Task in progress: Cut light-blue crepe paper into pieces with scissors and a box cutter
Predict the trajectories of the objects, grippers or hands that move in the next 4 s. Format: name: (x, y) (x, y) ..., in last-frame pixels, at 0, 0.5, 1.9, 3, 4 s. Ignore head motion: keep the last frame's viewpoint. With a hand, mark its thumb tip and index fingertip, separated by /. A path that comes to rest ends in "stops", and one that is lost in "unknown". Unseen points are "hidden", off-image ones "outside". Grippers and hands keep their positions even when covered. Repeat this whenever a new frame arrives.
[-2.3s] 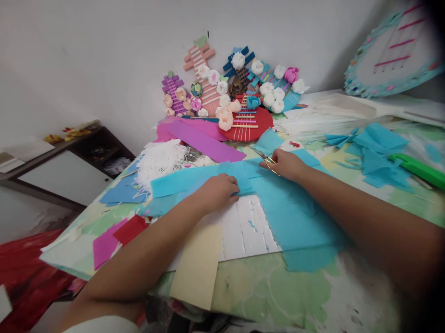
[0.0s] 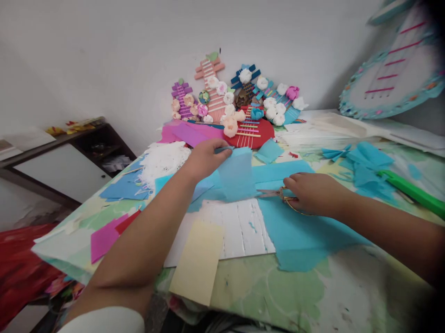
gold-handled scissors: (282, 193) (273, 192) (262, 194) (249, 196) (238, 197)
light-blue crepe paper piece: (237, 175) (238, 169) (232, 167) (231, 164) (219, 164)
left hand: (230, 152)/(228, 153) (229, 144)/(227, 147) (223, 141)/(222, 144) (222, 139)/(223, 141) (214, 137)/(214, 140)
right hand: (289, 197)/(291, 192) (280, 196)/(281, 190) (262, 205)/(271, 195) (251, 209)/(259, 194) (238, 211)/(247, 196)

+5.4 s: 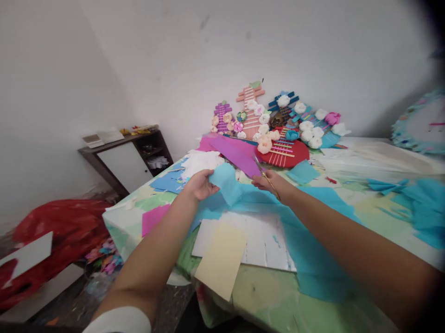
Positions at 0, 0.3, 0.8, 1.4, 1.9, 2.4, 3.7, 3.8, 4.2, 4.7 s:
gold-handled scissors: (266, 178) (248, 171) (280, 165) (326, 158) (413, 232) (376, 232) (349, 240) (344, 239) (330, 230) (337, 235)
light-blue crepe paper piece: (227, 183) (227, 167) (246, 194) (332, 223) (306, 204) (296, 213) (288, 200) (288, 201) (287, 204) (290, 208)
left hand: (217, 165)/(223, 167) (215, 158)/(225, 156) (218, 165)/(222, 167) (371, 207)/(355, 208) (326, 172)/(319, 176) (317, 182)/(309, 183) (293, 174)/(281, 173) (292, 172)/(281, 172) (290, 177)/(280, 177) (297, 186)/(285, 186)
right hand: (251, 175)/(252, 180) (236, 176)/(232, 174) (269, 188)/(274, 180) (320, 184)/(330, 176) (397, 249)/(433, 252) (356, 238)/(368, 246) (335, 246)/(345, 248) (329, 245)/(342, 248) (313, 235)/(333, 238) (320, 244)/(338, 245)

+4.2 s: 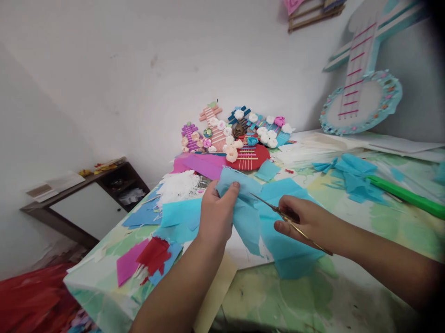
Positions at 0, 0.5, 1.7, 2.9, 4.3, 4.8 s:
gold-handled scissors: (282, 215) (288, 217) (288, 219) (302, 212) (435, 160) outside
light-blue crepe paper piece: (243, 204) (245, 207) (261, 224) (274, 226) (242, 171) (257, 171)
left hand: (239, 182)/(234, 183) (245, 187)/(238, 189) (267, 197)/(261, 205) (286, 195)/(280, 199) (236, 153)/(236, 154) (249, 153)/(247, 153)
right hand: (270, 224)/(288, 221) (276, 229)/(292, 225) (275, 229)/(293, 225) (288, 221)/(298, 215) (438, 149)/(391, 170) outside/(435, 192)

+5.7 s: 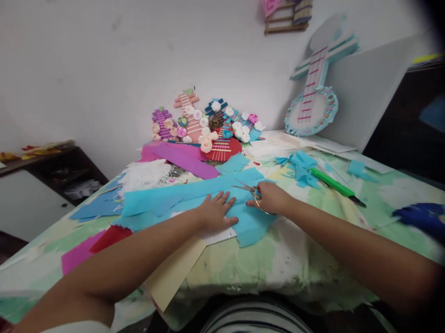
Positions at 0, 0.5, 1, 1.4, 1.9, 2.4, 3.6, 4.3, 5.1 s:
gold-handled scissors: (254, 194) (254, 202) (294, 177) (341, 188) (258, 191) (238, 187) (239, 199) (230, 191) (248, 182)
pale yellow card template: (174, 269) (174, 269) (174, 269) (174, 269) (174, 269) (174, 269) (174, 269) (165, 260) (235, 204)
right hand: (249, 204)/(258, 194) (253, 209)/(255, 199) (295, 184)/(293, 182) (330, 189)/(345, 194) (255, 197)/(257, 192) (235, 196)/(241, 188) (237, 215)/(239, 199) (227, 203)/(232, 191) (236, 197)/(243, 196)

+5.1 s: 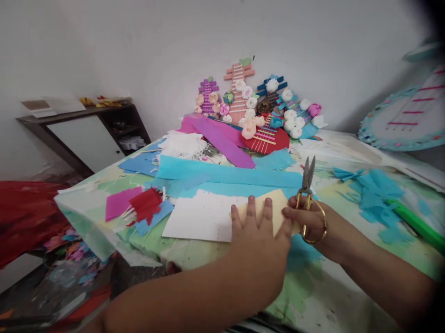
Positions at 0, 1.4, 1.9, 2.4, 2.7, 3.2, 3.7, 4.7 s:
gold-handled scissors: (305, 194) (270, 193) (269, 193) (267, 192) (268, 193) (269, 193) (266, 194) (306, 169)
pale yellow card template: (275, 213) (271, 223) (271, 223) stops
left hand: (284, 261)/(287, 219) (269, 270)/(261, 259) (268, 267)/(262, 253) (268, 269)/(263, 258) (267, 269)/(263, 257) (266, 269)/(263, 254) (267, 270)/(263, 256) (277, 234)/(270, 224)
right hand: (283, 208)/(290, 209) (268, 203)/(268, 198) (267, 204)/(267, 199) (266, 203)/(268, 199) (266, 203)/(268, 200) (267, 204)/(269, 200) (266, 204)/(267, 199) (301, 162)/(297, 181)

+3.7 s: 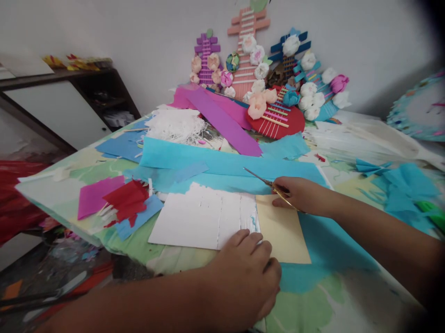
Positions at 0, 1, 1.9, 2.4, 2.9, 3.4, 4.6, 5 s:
gold-handled scissors: (274, 187) (331, 162) (372, 212) stops
green and black box cutter: (432, 211) (432, 211) (432, 211) outside (329, 159) (301, 162) (317, 172) (317, 172)
left hand: (277, 290)/(271, 268) (290, 244)/(280, 228) (288, 244)/(288, 218) (290, 245)/(289, 220) (293, 248)/(285, 227) (292, 247)/(287, 225) (289, 244)/(287, 220) (289, 245)/(287, 220)
right hand: (275, 202)/(277, 197) (335, 156)/(321, 178) (438, 232)/outside outside (312, 164)/(297, 157) (288, 160)/(284, 158) (267, 190)/(267, 183) (267, 191)/(266, 185)

